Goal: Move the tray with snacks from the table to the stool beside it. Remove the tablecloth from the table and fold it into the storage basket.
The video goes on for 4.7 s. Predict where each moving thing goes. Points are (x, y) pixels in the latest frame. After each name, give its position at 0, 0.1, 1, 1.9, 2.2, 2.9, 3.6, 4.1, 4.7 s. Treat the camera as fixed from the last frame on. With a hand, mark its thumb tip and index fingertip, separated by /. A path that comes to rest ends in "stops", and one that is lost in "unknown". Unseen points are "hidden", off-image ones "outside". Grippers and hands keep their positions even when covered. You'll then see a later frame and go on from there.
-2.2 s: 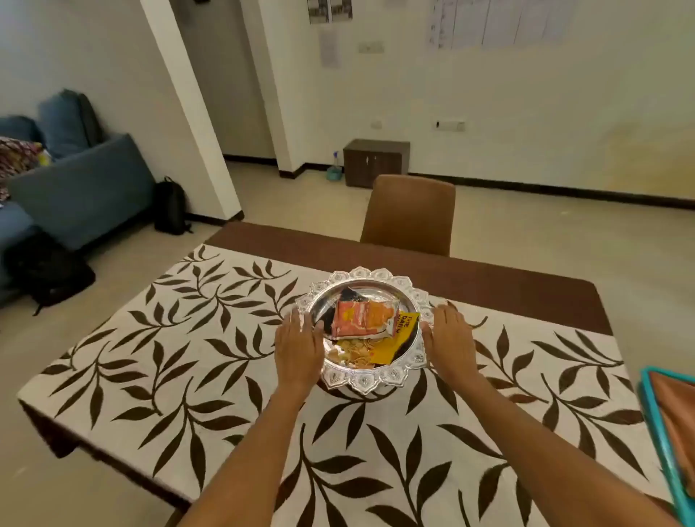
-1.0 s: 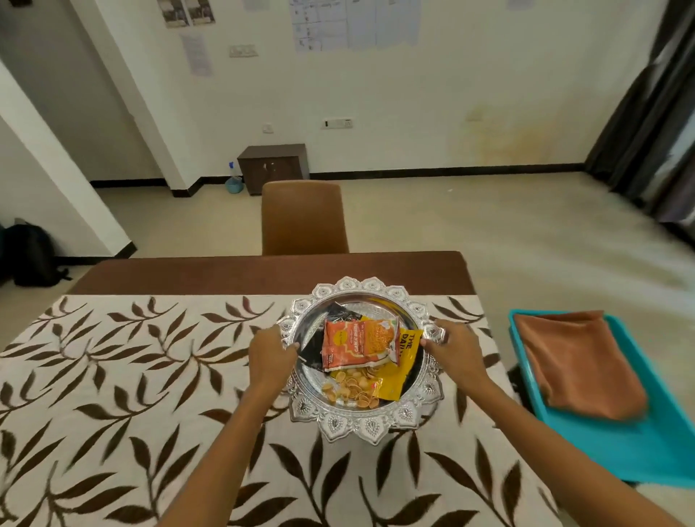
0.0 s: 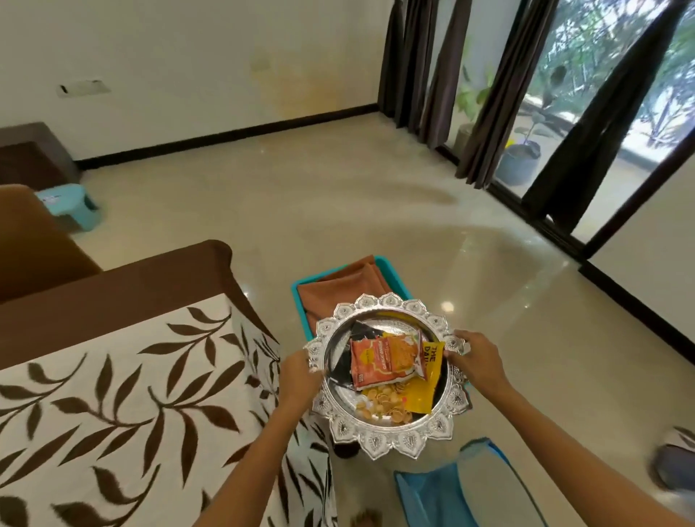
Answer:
ornate silver tray with snacks: (387, 372) (389, 370) (376, 369) (381, 381) (380, 374) (386, 355) stops
brown and white leaf-patterned tablecloth: (119, 407) (119, 407) (119, 407) (119, 407) (119, 407) (119, 407) outside outside outside
left hand: (325, 370)/(325, 370) (334, 362)/(334, 364) (331, 357)/(334, 350) (336, 368)/(335, 366) (333, 365)/(331, 362) outside outside outside outside
right hand: (441, 353)/(450, 335) (440, 348)/(447, 332) (416, 338)/(421, 329) (428, 344)/(428, 332) (407, 344)/(402, 332) outside outside (73, 514)/(76, 444) outside

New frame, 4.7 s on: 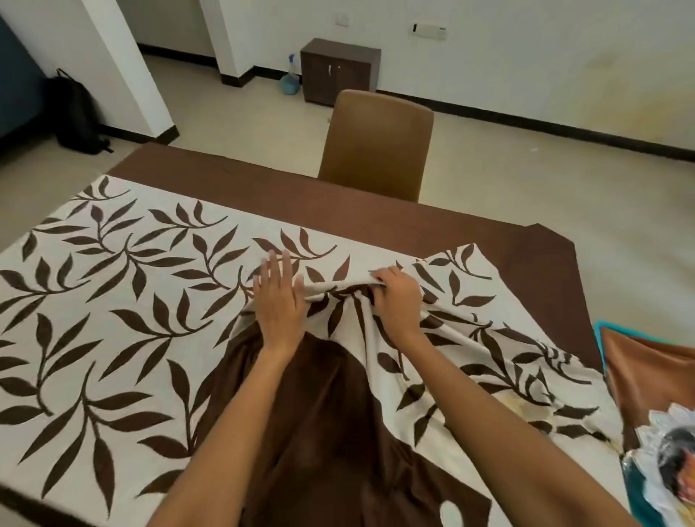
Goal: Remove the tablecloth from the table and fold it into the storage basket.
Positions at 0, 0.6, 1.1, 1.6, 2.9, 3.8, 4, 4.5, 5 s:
brown and white leaf-patterned tablecloth: (282, 315) (290, 331) (300, 314) (355, 300) (280, 317) (213, 320) (206, 322) (214, 329) (194, 326)
left hand: (297, 276)/(282, 252) (352, 376)/(336, 346) (370, 324)/(357, 296) (431, 304)/(434, 281) (338, 328)/(329, 302) (229, 284)/(199, 268) (270, 309)/(255, 288) (272, 323)/(266, 305) (254, 475)/(257, 447)
right hand: (378, 281)/(374, 275) (406, 384)/(421, 356) (438, 333)/(449, 312) (494, 267)/(519, 250) (389, 331)/(416, 294) (267, 281)/(270, 273) (280, 294)/(280, 273) (285, 300)/(282, 282) (295, 459)/(290, 448)

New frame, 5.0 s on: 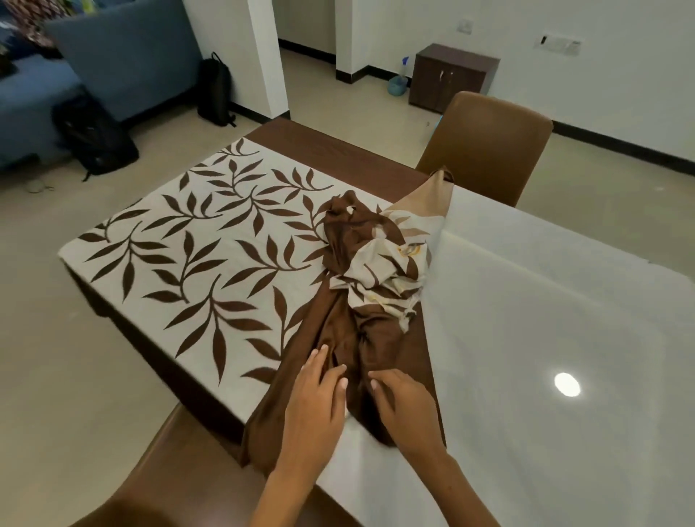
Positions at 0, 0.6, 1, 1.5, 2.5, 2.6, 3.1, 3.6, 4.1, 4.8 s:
brown and white leaf-patterned tablecloth: (299, 277) (299, 277) (299, 277) (299, 277) (299, 277) (299, 277) (299, 277) (290, 271) (327, 272) (373, 274)
left hand: (344, 380)/(346, 363) outside outside outside (38, 244)/(62, 232) (52, 240)/(74, 226) (88, 245)/(111, 226) (119, 226)/(138, 221) (233, 212)/(252, 204) (275, 223)/(295, 210)
right hand: (373, 384)/(370, 376) outside outside outside (67, 244)/(94, 234) (73, 250)/(107, 235) (109, 249)/(113, 245) (118, 239)/(149, 226) (275, 230)/(279, 216) (344, 241)/(368, 241)

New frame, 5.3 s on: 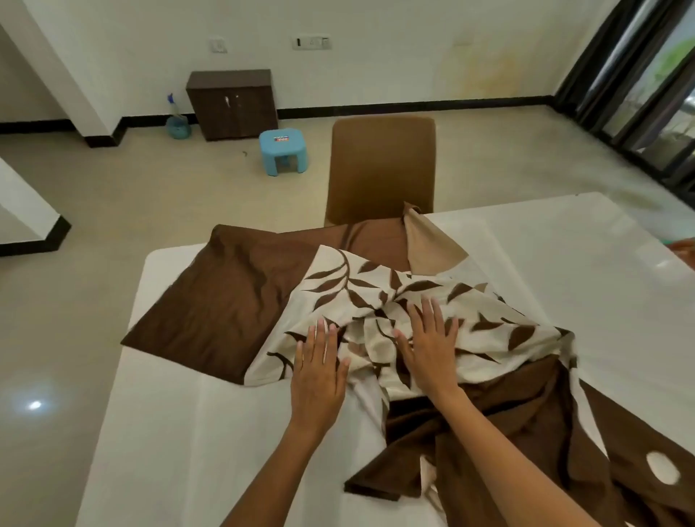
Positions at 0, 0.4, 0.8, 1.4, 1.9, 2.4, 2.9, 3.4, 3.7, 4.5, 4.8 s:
brown and white leaf-patterned tablecloth: (407, 342) (397, 334) (392, 331) (441, 371) (491, 406) (465, 412) (414, 448) (406, 458) (401, 456) (351, 433) (358, 432)
left hand: (346, 353)/(331, 324) (279, 308)/(261, 291) (276, 315)/(262, 298) (342, 307)/(326, 277) (520, 358)/(521, 320) (478, 373)/(483, 345) (421, 426)/(414, 390) (412, 434)/(405, 396) (415, 438)/(405, 396) (349, 377)/(336, 333) (392, 401)/(391, 365)
right hand: (395, 327)/(409, 306) (285, 292)/(300, 258) (285, 298)/(293, 277) (398, 308)/(386, 277) (535, 389)/(557, 358) (500, 378)/(512, 357) (443, 408)/(447, 379) (481, 492)/(533, 426) (502, 483)/(527, 445) (348, 415)/(376, 362) (389, 448)/(438, 390)

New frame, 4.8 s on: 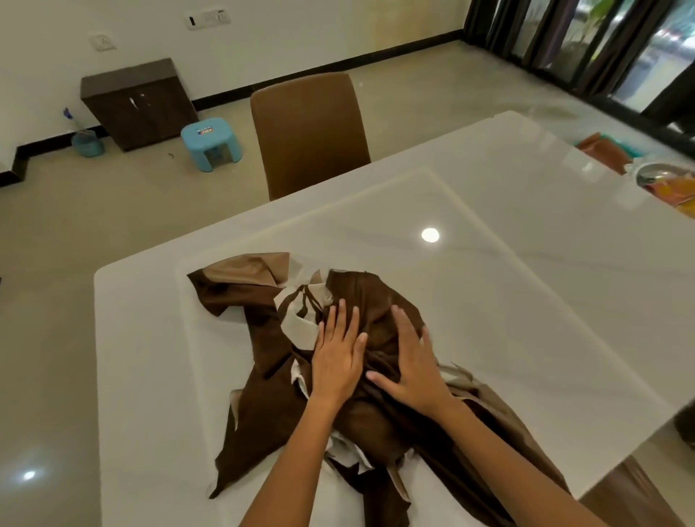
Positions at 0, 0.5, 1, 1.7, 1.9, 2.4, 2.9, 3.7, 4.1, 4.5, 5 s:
brown and white leaf-patterned tablecloth: (347, 378) (353, 386) (312, 369) (313, 360) (310, 358) (300, 349) (309, 346) (312, 366) (317, 367) (330, 362) (338, 370)
left hand: (360, 332)/(353, 304) (365, 337)/(354, 309) (291, 291)/(278, 266) (308, 341)/(293, 315) (305, 342)/(292, 315) (266, 289)/(242, 250) (271, 291)/(269, 268) (334, 331)/(303, 294) (337, 336)/(290, 317) (355, 423)/(309, 360) (333, 406)/(303, 364)
right hand: (366, 370)/(396, 311) (466, 405)/(460, 373) (313, 329)/(311, 288) (314, 339)/(307, 307) (307, 335)/(308, 305) (307, 334)/(308, 311) (308, 335)/(309, 308) (318, 342)/(309, 289) (329, 361)/(304, 314) (332, 367)/(349, 318) (338, 370)/(363, 335)

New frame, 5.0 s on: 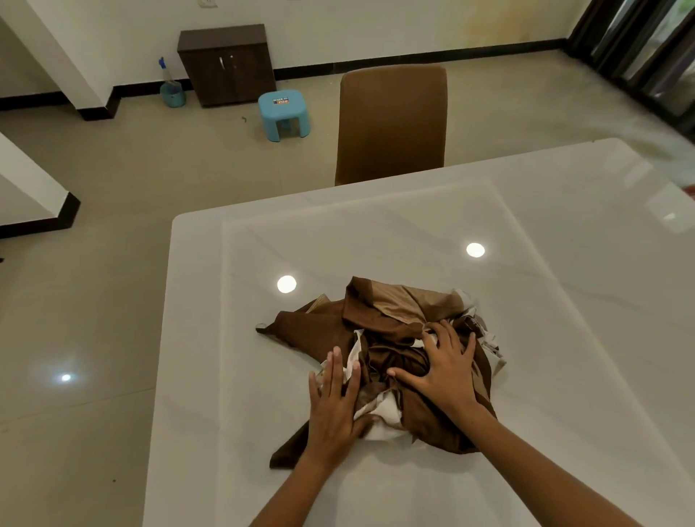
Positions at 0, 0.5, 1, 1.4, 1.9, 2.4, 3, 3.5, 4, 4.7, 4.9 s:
brown and white leaf-patterned tablecloth: (389, 367) (396, 362) (393, 383) (404, 444) outside hidden hidden outside outside outside outside
left hand: (380, 401)/(355, 353) (383, 389)/(390, 314) (383, 388)/(389, 347) (390, 462)/(401, 423) outside unknown
right hand: (390, 368)/(416, 340) (422, 411)/(415, 318) (415, 425)/(413, 340) (454, 472)/(438, 413) outside unknown

